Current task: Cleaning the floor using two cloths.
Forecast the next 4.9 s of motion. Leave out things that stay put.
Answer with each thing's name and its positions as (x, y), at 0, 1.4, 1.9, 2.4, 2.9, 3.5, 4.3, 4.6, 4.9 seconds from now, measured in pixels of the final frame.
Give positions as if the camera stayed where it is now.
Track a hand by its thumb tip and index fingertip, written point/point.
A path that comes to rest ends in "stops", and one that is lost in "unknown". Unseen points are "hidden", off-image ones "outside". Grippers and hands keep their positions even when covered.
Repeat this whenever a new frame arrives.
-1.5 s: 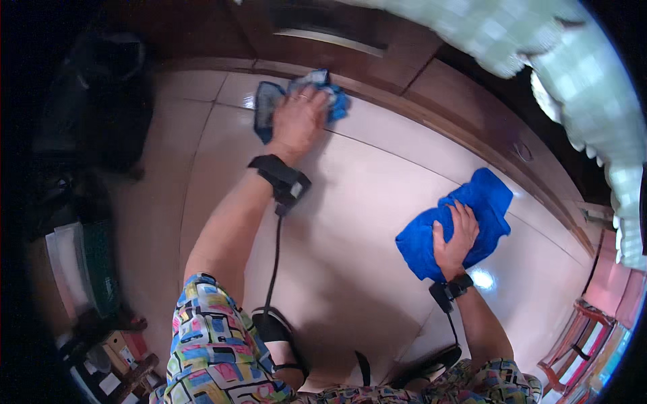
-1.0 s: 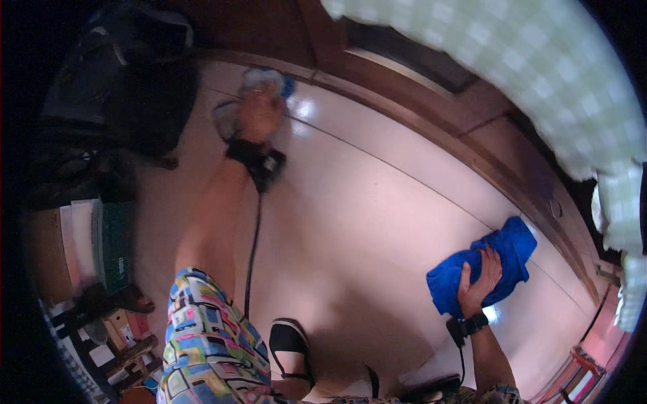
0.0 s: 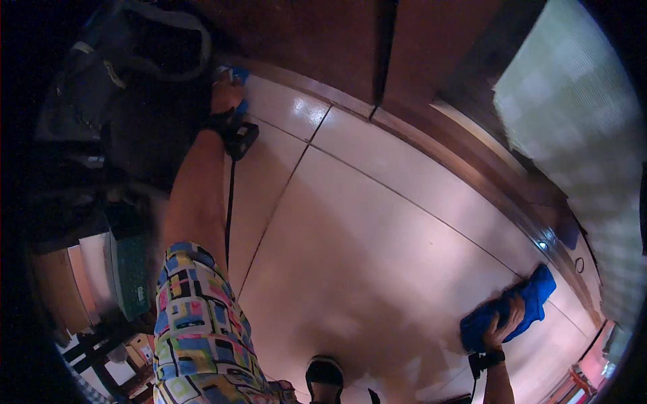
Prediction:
teal and grey cloth: (233, 87) (234, 98) (312, 137) (207, 84) (240, 107) (411, 186) (402, 179) (345, 160) (446, 207)
bright blue cloth: (508, 311) (505, 305) (504, 304) (506, 307) (505, 305) (504, 301) stops
left hand: (238, 79)/(230, 76) (246, 86)/(238, 74) (342, 142)/(347, 117) (215, 69)/(200, 65) (263, 90)/(250, 78) (440, 191)/(446, 168) (426, 180)/(430, 157) (384, 142)/(374, 123) (469, 219)/(478, 200)
right hand: (498, 309)/(511, 295) (493, 305)/(510, 291) (496, 298)/(510, 285) (499, 302)/(516, 289) (495, 298)/(510, 287) (493, 291)/(508, 281) (482, 287)/(497, 274) stops

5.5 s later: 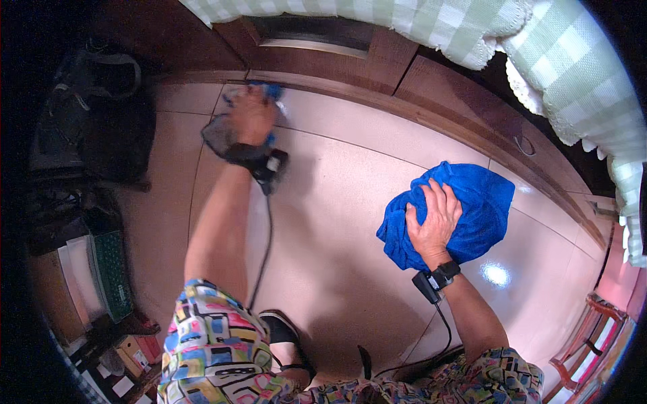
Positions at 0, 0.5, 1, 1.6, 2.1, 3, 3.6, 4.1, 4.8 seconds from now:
teal and grey cloth: (243, 119) (321, 121) (349, 140) (336, 151) (337, 129) (330, 138) (308, 133) (284, 130) (316, 132)
left hand: (268, 100)/(260, 87) (345, 121)/(342, 102) (388, 147)/(388, 130) (350, 157)/(357, 141) (370, 128)/(370, 110) (383, 126)/(379, 115) (356, 113)/(354, 105) (319, 109)/(319, 97) (358, 124)/(361, 107)

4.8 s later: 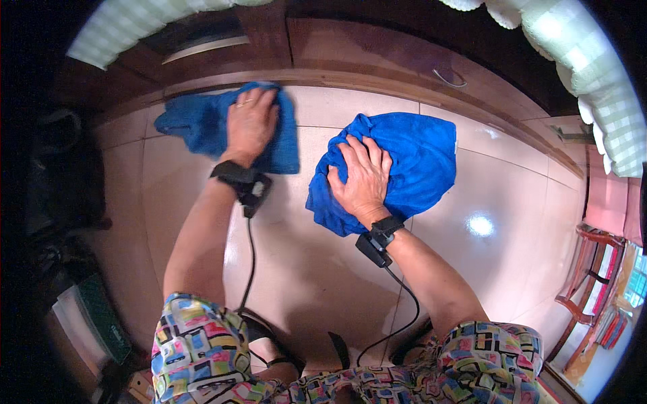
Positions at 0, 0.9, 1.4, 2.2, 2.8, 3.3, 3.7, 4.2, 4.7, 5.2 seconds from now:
teal and grey cloth: (235, 125) (202, 146) (243, 133) (239, 130) (267, 122) (339, 115) (306, 117) (330, 114) (238, 123) (275, 119)
bright blue cloth: (384, 171) (338, 136) (395, 176) (396, 174) (400, 176) (409, 173) (399, 172) (406, 173) (402, 183) (404, 183)
left hand: (273, 106)/(273, 89) (231, 129)/(230, 114) (294, 120)/(297, 104) (285, 102)/(283, 83) (308, 104)/(311, 88) (417, 115)/(422, 106) (362, 112)/(370, 97) (396, 118)/(413, 103) (287, 105)/(297, 85) (319, 103)/(328, 87)
right hand: (333, 166)/(341, 143) (316, 116)/(318, 98) (383, 172)/(387, 152) (377, 171)/(382, 152) (380, 171)/(385, 151) (372, 173)/(379, 153) (373, 175)/(378, 153) (372, 177)/(383, 149) (381, 191)/(386, 170) (384, 190)/(389, 168)

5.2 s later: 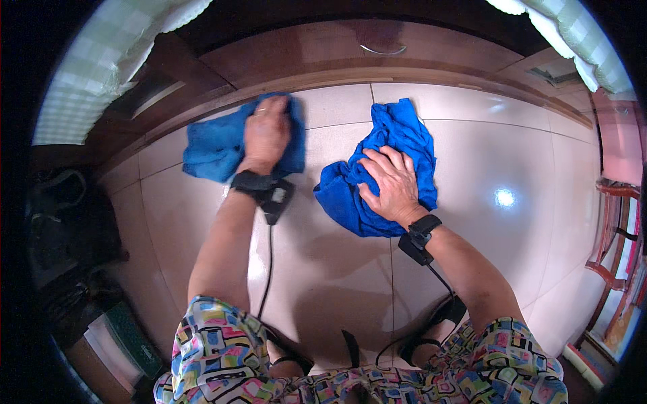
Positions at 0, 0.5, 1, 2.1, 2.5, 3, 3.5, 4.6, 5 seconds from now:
teal and grey cloth: (243, 139) (245, 133) (221, 146) (191, 180) (190, 180) (191, 176) (195, 174) (190, 177) (185, 182)
bright blue cloth: (381, 172) (375, 172) (378, 173) (316, 132) (430, 113) (317, 131) (461, 111) (468, 166) (284, 172)
left hand: (280, 113)/(284, 95) (306, 110)/(312, 91) (270, 127)/(275, 104) (221, 158)/(218, 140) (219, 159)/(215, 141) (219, 157)/(215, 139) (223, 154)/(219, 138) (216, 155)/(212, 140) (209, 160)/(205, 145)
right hand: (362, 183)/(362, 160) (354, 177)/(356, 155) (358, 177)/(361, 156) (270, 143)/(272, 127) (457, 93)/(471, 84) (284, 138)/(280, 127) (461, 97)/(473, 90) (470, 165)/(485, 155) (310, 148)/(304, 126)

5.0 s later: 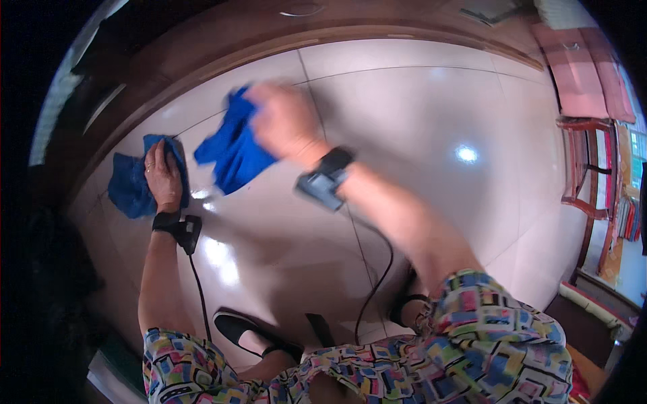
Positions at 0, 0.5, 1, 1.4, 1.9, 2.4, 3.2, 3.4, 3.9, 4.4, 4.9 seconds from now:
teal and grey cloth: (146, 179) (150, 172) (152, 168) (144, 176) (177, 149) (139, 172) (123, 186) (138, 169) (183, 125) (162, 151) (142, 162)
bright blue cloth: (239, 141) (253, 112) (257, 121) (257, 124) (270, 118) (256, 123) (252, 122) (255, 122) (258, 122) (260, 123) (251, 118)
left hand: (167, 151)/(161, 137) (179, 144)/(171, 128) (150, 154)/(140, 148) (155, 165)/(151, 146) (223, 119)/(221, 98) (156, 144)/(148, 134) (131, 156)/(122, 149) (155, 142)/(148, 130) (213, 112)/(223, 87) (167, 141)/(165, 119) (154, 141)/(146, 128)
right hand: (261, 113)/(252, 92) (239, 119)/(245, 88) (248, 126)/(247, 97) (250, 131)/(249, 102) (261, 128)/(261, 101) (250, 133)/(249, 105) (241, 132)/(240, 105) (242, 133)/(241, 104) (239, 133)/(237, 103) (250, 126)/(254, 99) (245, 124)/(251, 95)

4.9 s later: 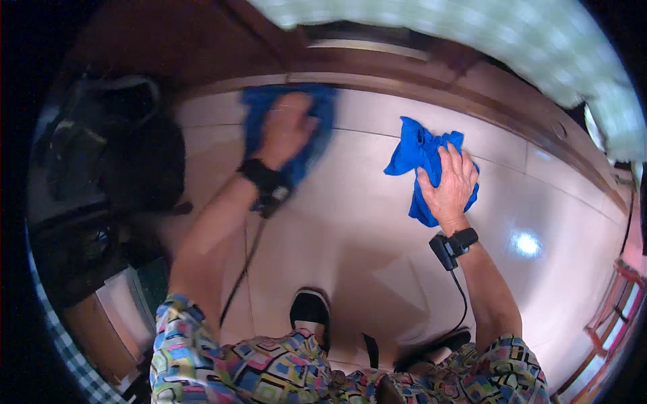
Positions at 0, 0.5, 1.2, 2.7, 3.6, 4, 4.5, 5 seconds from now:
teal and grey cloth: (288, 129) (240, 140) (236, 137) (244, 144) (246, 194) (242, 148) (289, 148) (249, 147)
bright blue cloth: (433, 167) (430, 166) (434, 167) (428, 163) (427, 163) (426, 162) (423, 159) (421, 161)
left hand: (312, 116)/(310, 97) (237, 99)/(225, 88) (205, 99)/(201, 98) (233, 100)/(226, 93) (254, 166)/(235, 144) (235, 102)/(218, 92) (321, 108)/(302, 87) (245, 99)/(237, 87)

